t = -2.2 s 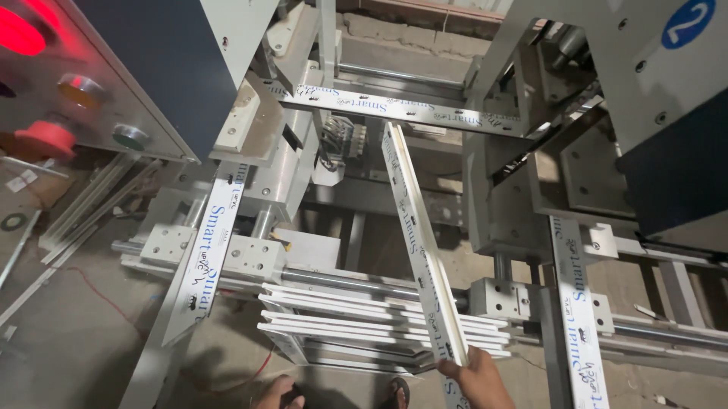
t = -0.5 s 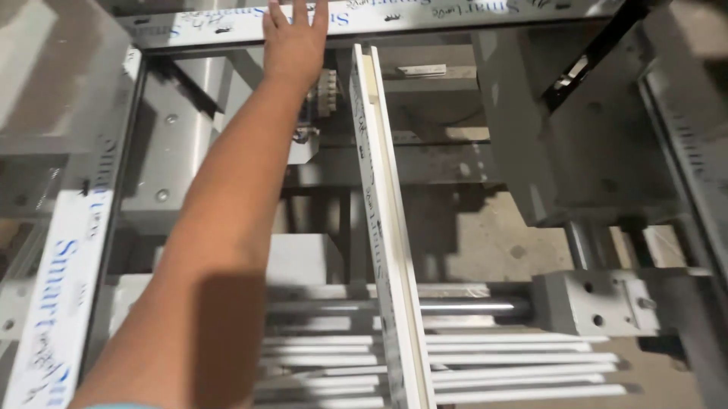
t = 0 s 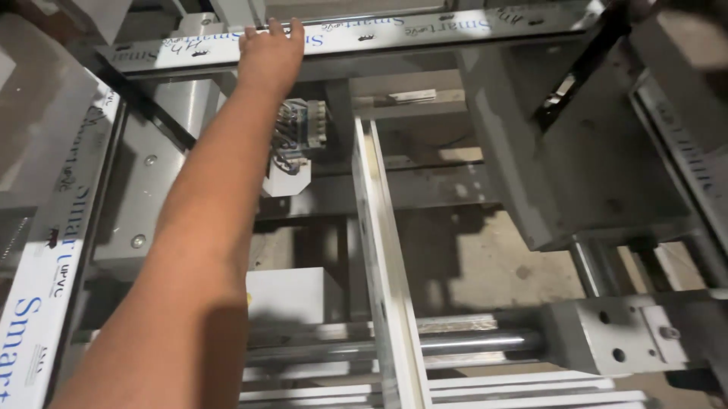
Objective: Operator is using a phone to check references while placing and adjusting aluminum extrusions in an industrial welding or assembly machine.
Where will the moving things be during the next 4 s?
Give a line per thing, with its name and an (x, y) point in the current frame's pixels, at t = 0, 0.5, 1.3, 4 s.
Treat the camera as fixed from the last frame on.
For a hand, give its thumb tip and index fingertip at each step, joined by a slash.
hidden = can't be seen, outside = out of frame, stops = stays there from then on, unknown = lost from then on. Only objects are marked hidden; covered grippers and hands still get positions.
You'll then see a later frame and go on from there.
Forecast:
white channel profile: hidden hidden (393, 170) (375, 157)
white profile with printed film: (353, 36) (329, 34) stops
left hand: (290, 45)/(293, 14) (336, 375)/(324, 341) outside/(289, 395) unknown

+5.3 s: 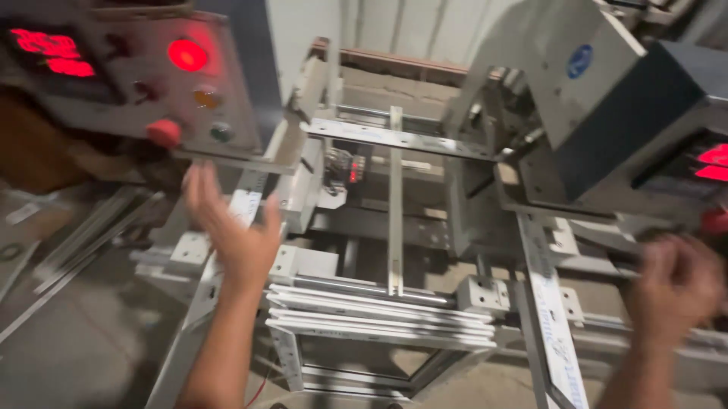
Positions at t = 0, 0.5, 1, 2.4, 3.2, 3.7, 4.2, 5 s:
white mitred profile with printed film: (242, 207) (254, 215) (261, 220) (243, 230) (245, 226) (239, 227) (235, 226) (240, 235)
white mitred profile with printed film: (548, 307) (548, 307) (561, 287) hidden (292, 165) stops
left hand: (274, 200)/(208, 171) (296, 141)/(237, 99) (260, 268)/(237, 236) (231, 283)/(210, 274) (234, 283)/(213, 283) (229, 281)/(203, 276) (226, 276)/(202, 272) (229, 278)/(211, 275)
right hand: (617, 251)/(623, 250) (649, 252)/(676, 245) (533, 343)/(562, 314) (242, 168)/(261, 156) (195, 216)/(184, 188) (242, 108)/(283, 62) (254, 106)/(317, 68) (263, 117)/(308, 78)

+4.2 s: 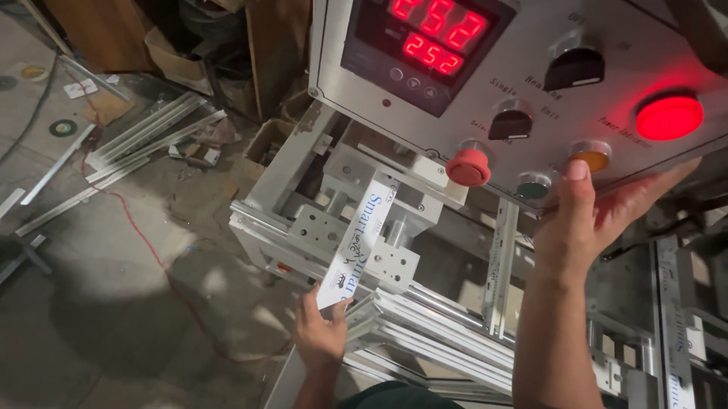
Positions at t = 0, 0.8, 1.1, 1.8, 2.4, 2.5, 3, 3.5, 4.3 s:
white mitred profile with printed film: (362, 233) (358, 241) (347, 221) hidden hidden hidden hidden hidden hidden
white mitred profile with printed film: (676, 329) (676, 329) (676, 329) outside outside outside outside outside outside
left hand: (347, 298)/(318, 285) (342, 295)/(322, 284) (345, 291)/(324, 276) (607, 312)/(597, 276) (620, 309)/(614, 271) (628, 328)/(610, 293) outside outside outside
right hand: (576, 166)/(695, 136) (539, 162)/(659, 141) (596, 316)/(625, 288) outside outside outside outside outside outside

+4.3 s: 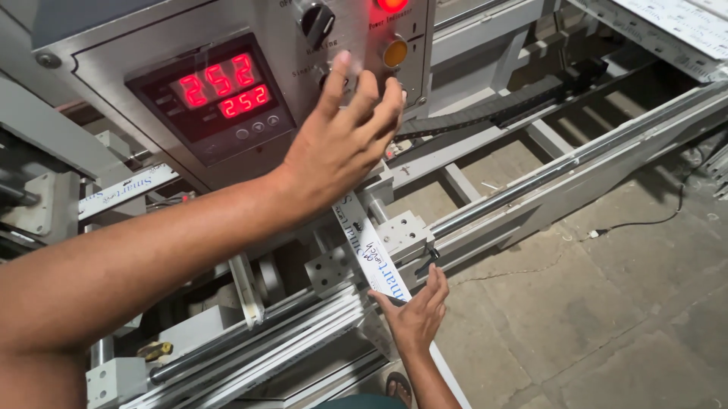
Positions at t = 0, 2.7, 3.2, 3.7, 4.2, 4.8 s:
white mitred profile with printed film: (371, 252) (341, 263) stops
left hand: (378, 137)/(396, 93) outside outside outside outside outside

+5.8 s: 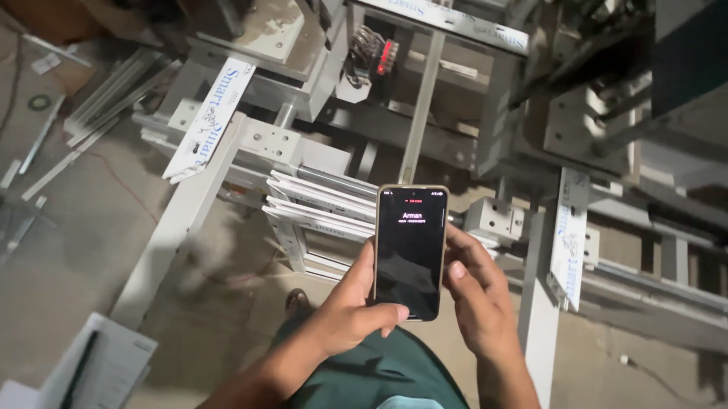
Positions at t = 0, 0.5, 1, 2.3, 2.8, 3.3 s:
smartphone in beige case: (409, 252) (401, 252) (381, 246) (336, 223) (320, 213) (271, 139)
left hand: (403, 313)/(402, 227) (397, 314)/(395, 233) (365, 305)/(373, 229) (295, 268)/(323, 207) (275, 251)/(309, 193) (271, 196)/(232, 118)
right hand: (455, 267)/(440, 227) (410, 274)/(426, 223) (393, 267)/(405, 215) (337, 250)/(355, 187) (328, 245)/(347, 176) (351, 230)/(313, 172)

